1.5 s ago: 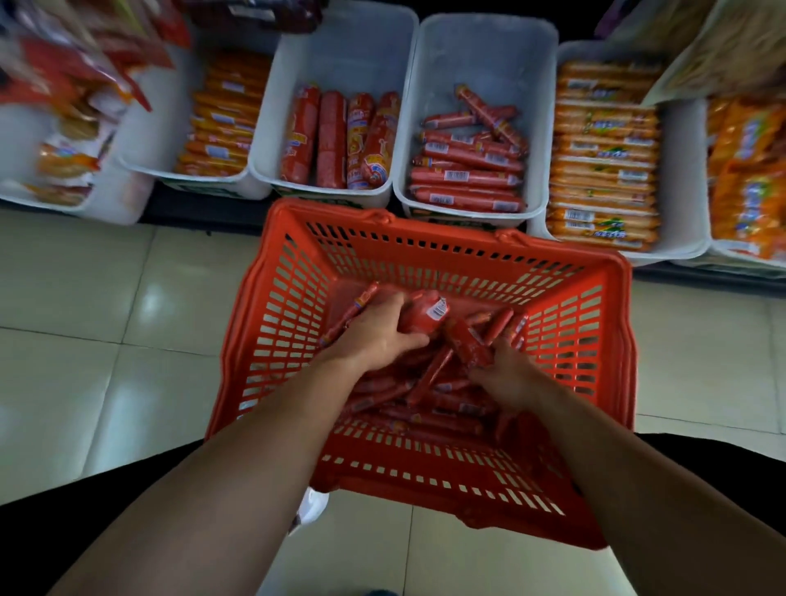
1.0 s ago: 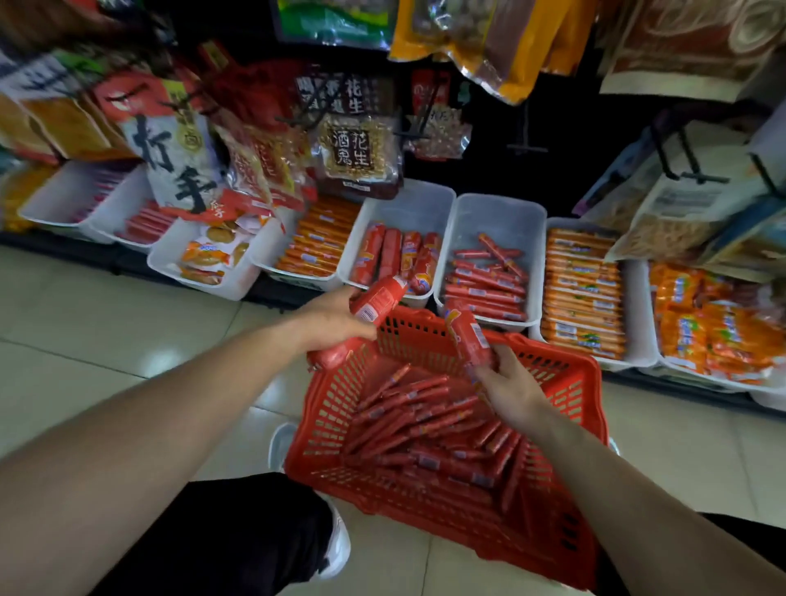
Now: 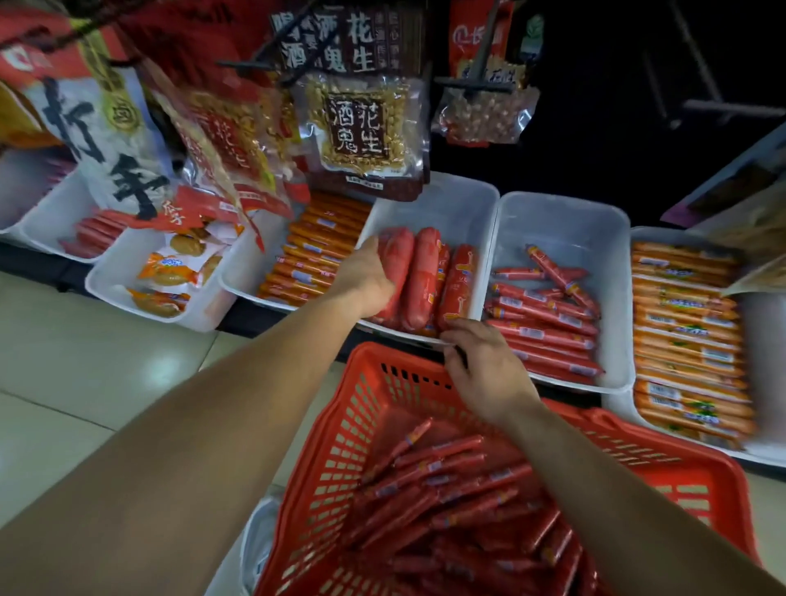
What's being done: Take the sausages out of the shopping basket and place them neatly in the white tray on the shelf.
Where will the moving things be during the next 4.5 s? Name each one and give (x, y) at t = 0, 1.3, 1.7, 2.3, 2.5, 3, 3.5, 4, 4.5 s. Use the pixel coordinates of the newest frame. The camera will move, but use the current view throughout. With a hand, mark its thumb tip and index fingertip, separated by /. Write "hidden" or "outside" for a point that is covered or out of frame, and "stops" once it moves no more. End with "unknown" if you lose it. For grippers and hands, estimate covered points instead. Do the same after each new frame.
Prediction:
bunch of thin red sausages: (399, 479) (399, 479) (406, 496) (408, 502) (410, 495) (410, 478) (419, 396) (415, 305) (442, 295)
bunch of thin red sausages: (473, 485) (473, 485) (482, 499) (512, 495) (520, 495) (543, 486) (630, 363) (530, 271) (547, 305)
left hand: (396, 278)/(386, 244) (422, 536)/(397, 444) (428, 533)/(401, 464) (412, 529)/(404, 482) (411, 515)/(406, 478) (414, 518)/(412, 459) (456, 449)/(436, 372) (442, 321)/(427, 297) (478, 315)/(452, 270)
right hand: (449, 347)/(441, 337) (463, 525)/(447, 440) (475, 539)/(479, 473) (512, 534)/(510, 484) (516, 533)/(512, 484) (539, 543)/(549, 509) (629, 443)/(641, 388) (517, 311)/(532, 266) (594, 343)/(585, 315)

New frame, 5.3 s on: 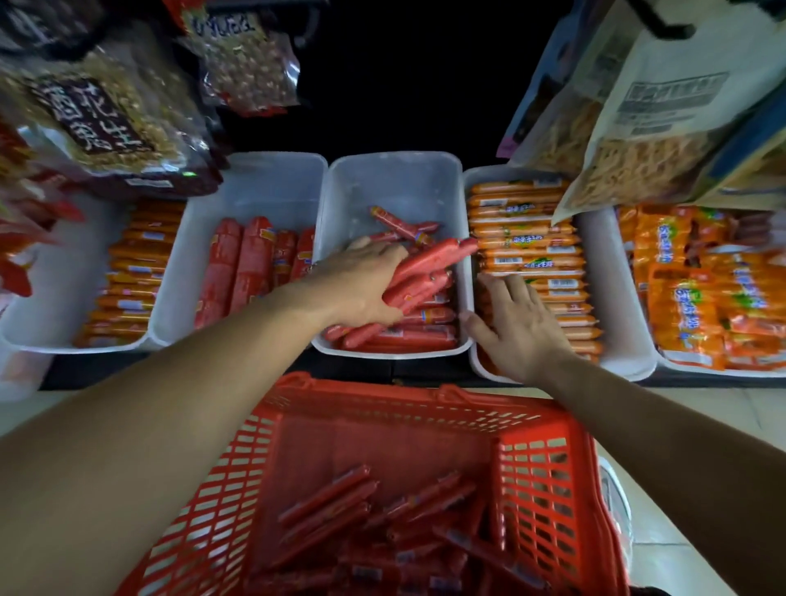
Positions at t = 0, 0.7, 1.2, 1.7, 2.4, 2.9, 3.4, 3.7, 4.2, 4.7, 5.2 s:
bunch of thin red sausages: (399, 285) (380, 307) (391, 299) (399, 288) (392, 289) (392, 289) hidden hidden hidden hidden hidden
bunch of thin red sausages: (418, 301) (392, 274) (391, 262) (398, 255) (393, 264) (393, 264) hidden hidden hidden hidden hidden
bunch of thin red sausages: (327, 510) (327, 510) (327, 510) (327, 510) (327, 510) (324, 502) (336, 500) (336, 508) (319, 480) (316, 481) (300, 484)
bunch of thin red sausages: (424, 506) (424, 506) (424, 506) (424, 506) (424, 506) (409, 507) (419, 518) (418, 519) (420, 466) (413, 467) (413, 475)
left hand: (402, 315)/(403, 259) (372, 297)/(379, 261) (388, 328)/(399, 262) (379, 298)/(377, 249) (325, 595)/(312, 533) (328, 553)/(317, 473) (339, 526)/(327, 482) (337, 537)/(334, 494) (331, 506)/(309, 471) (327, 500)/(308, 471) (312, 499)/(297, 471)
right hand: (464, 310)/(482, 277) (410, 280)/(395, 242) (397, 309)/(401, 254) (412, 307)/(421, 260) (440, 565)/(446, 522) (404, 553)/(398, 481) (417, 582)/(417, 506) (414, 584)/(413, 508) (406, 522)/(419, 446) (401, 513)/(419, 454) (394, 527)/(413, 456)

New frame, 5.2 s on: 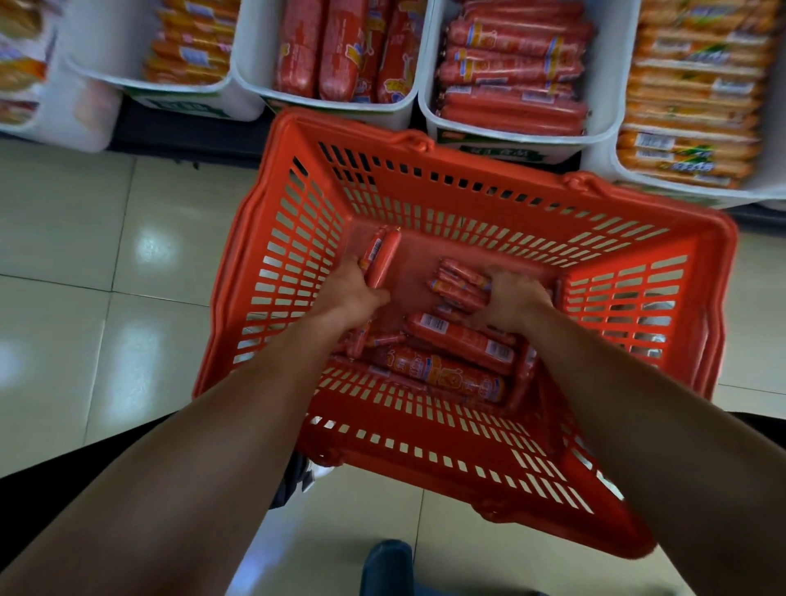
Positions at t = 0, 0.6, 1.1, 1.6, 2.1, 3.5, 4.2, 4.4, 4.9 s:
bunch of thin red sausages: (371, 280) (368, 281) (304, 202) (306, 80) (453, 27) (516, 56) hidden hidden hidden
bunch of thin red sausages: (476, 292) (476, 294) (548, 210) (532, 34) (527, 15) (527, 15) hidden hidden hidden
thick red sausage: (442, 374) (442, 374) (442, 374) (442, 374) (442, 374) (442, 374) (442, 374) (442, 374) (402, 307)
thick red sausage: (462, 342) (462, 342) (462, 342) (462, 342) (462, 342) (462, 342) (461, 323) (475, 285) (472, 287)
left hand: (387, 290)/(371, 266) (381, 292)/(371, 271) (328, 252)/(310, 199) (317, 118)/(311, 56) (450, 68)/(456, 12) (416, 373)/(397, 320) (415, 382)/(421, 339) (414, 374)/(422, 341) (375, 332)/(360, 288)
right hand: (460, 326)/(481, 275) (465, 326)/(471, 282) (551, 282)/(553, 202) (526, 81)/outside (636, 84)/(623, 26) (491, 348)/(542, 309) (479, 343)/(494, 318) (482, 322)/(501, 281) (478, 338)/(504, 292)

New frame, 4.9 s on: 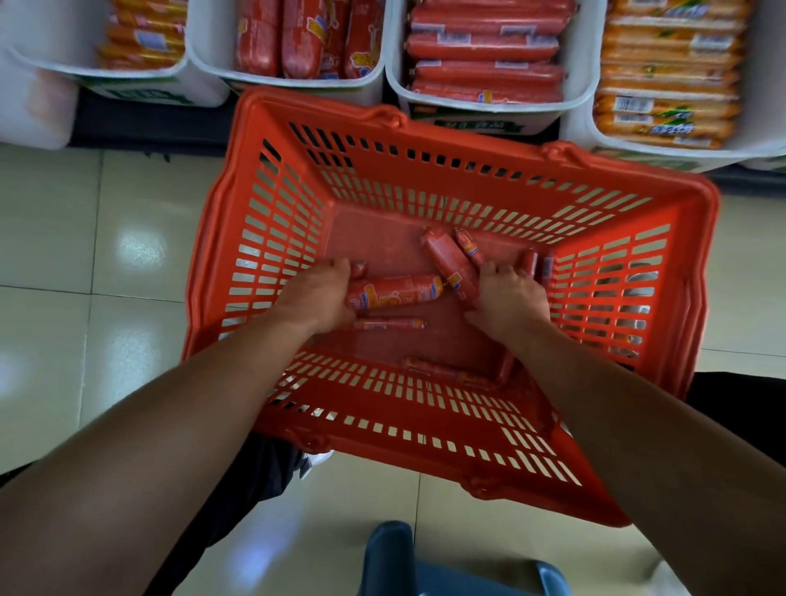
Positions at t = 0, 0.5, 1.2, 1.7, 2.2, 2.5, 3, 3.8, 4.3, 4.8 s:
thick red sausage: (387, 292) (389, 297) (130, 88) outside outside (254, 44) stops
thick red sausage: (457, 268) (466, 269) (430, 124) outside (344, 44) stops
bunch of thin red sausages: hidden hidden (359, 323) (359, 323) (359, 323) (359, 323) (359, 323) (377, 329) (384, 339) (373, 340)
bunch of thin red sausages: hidden hidden (509, 291) (509, 291) (509, 291) (509, 291) (509, 291) (493, 293) (449, 314) (446, 307)
left hand: (361, 319)/(344, 276) (377, 319)/(374, 283) (166, 175)/(117, 127) (212, 49)/(185, 20) (269, 11)/outside (278, 138)/(276, 120) (363, 330)/(350, 304) (377, 344)/(366, 310) (377, 359)/(379, 326) (364, 332)/(370, 322)
right hand: (465, 319)/(489, 272) (454, 296)/(478, 285) (429, 189)/(469, 136) (318, 9)/outside (408, 98)/(424, 66) (475, 165)/(485, 127) (499, 345)/(535, 305) (473, 331)/(524, 301) (473, 367)/(506, 334) (449, 294)/(466, 261)

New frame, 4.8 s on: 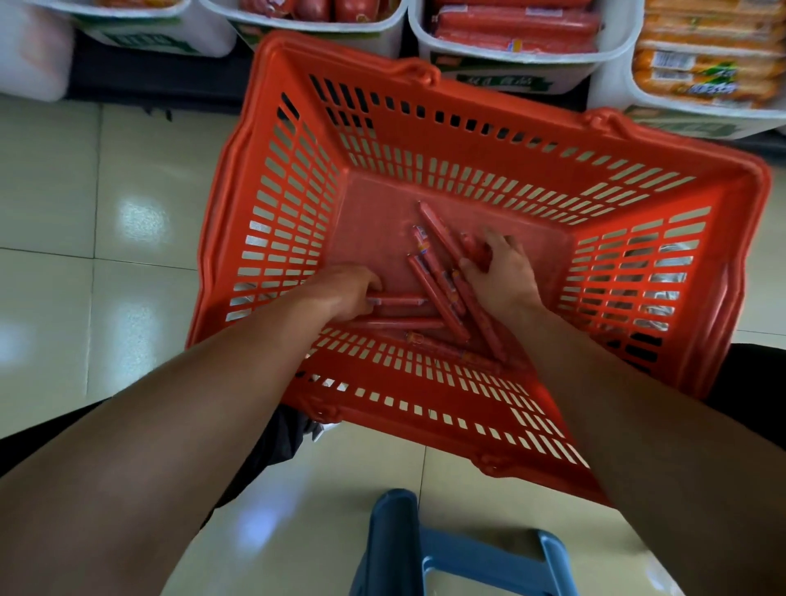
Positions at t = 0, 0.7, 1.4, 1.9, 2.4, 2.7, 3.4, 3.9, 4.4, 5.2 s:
bunch of thin red sausages: (383, 311) (380, 288) (363, 255) (415, 211) (411, 245) (376, 247) (375, 253) (370, 247) (367, 227) outside
bunch of thin red sausages: (457, 280) (465, 263) (476, 259) (470, 283) (492, 293) (462, 333) (460, 295) (464, 276) (494, 250) outside
left hand: (375, 302)/(381, 292) (373, 305)/(375, 278) (373, 274)/(353, 243) (409, 231)/(408, 190) (398, 267)/(396, 237) (366, 276)/(359, 243) (368, 283)/(359, 248) (374, 280)/(357, 254) (381, 264)/(363, 228) outside
right hand: (463, 265)/(481, 231) (481, 285)/(512, 234) (484, 273)/(500, 247) (462, 310)/(482, 273) (483, 325)/(502, 294) (451, 368)/(457, 321) (468, 335)/(472, 262) (470, 306)/(482, 265) (484, 291)/(505, 261) (765, 49)/outside

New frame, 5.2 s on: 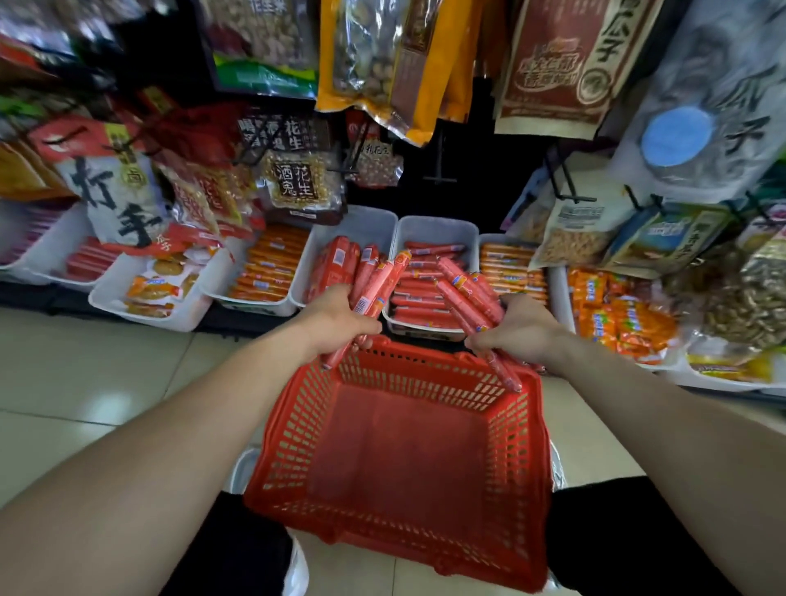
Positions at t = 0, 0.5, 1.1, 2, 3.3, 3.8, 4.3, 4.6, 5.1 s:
bunch of thin red sausages: (367, 302) (350, 275) (386, 281) (427, 269) (425, 263) (422, 265) (416, 264) (429, 260) (429, 260)
bunch of thin red sausages: (479, 313) (427, 281) (432, 291) (429, 293) (429, 293) (429, 293) (429, 293) (425, 296) (425, 289)
left hand: (377, 332)/(369, 312) (361, 296)/(352, 282) (384, 308)/(382, 286) (416, 276)/(424, 260) (406, 262)/(409, 245) (406, 271)/(408, 258) (401, 269)/(402, 256) (391, 276)/(392, 262) (395, 276)/(393, 259)
right hand: (464, 348)/(482, 328) (426, 302)/(429, 279) (456, 303)/(461, 276) (461, 286)/(473, 278) (441, 270)/(440, 248) (435, 268)/(434, 251) (428, 262)/(428, 246) (416, 304)/(406, 284) (420, 311)/(420, 270)

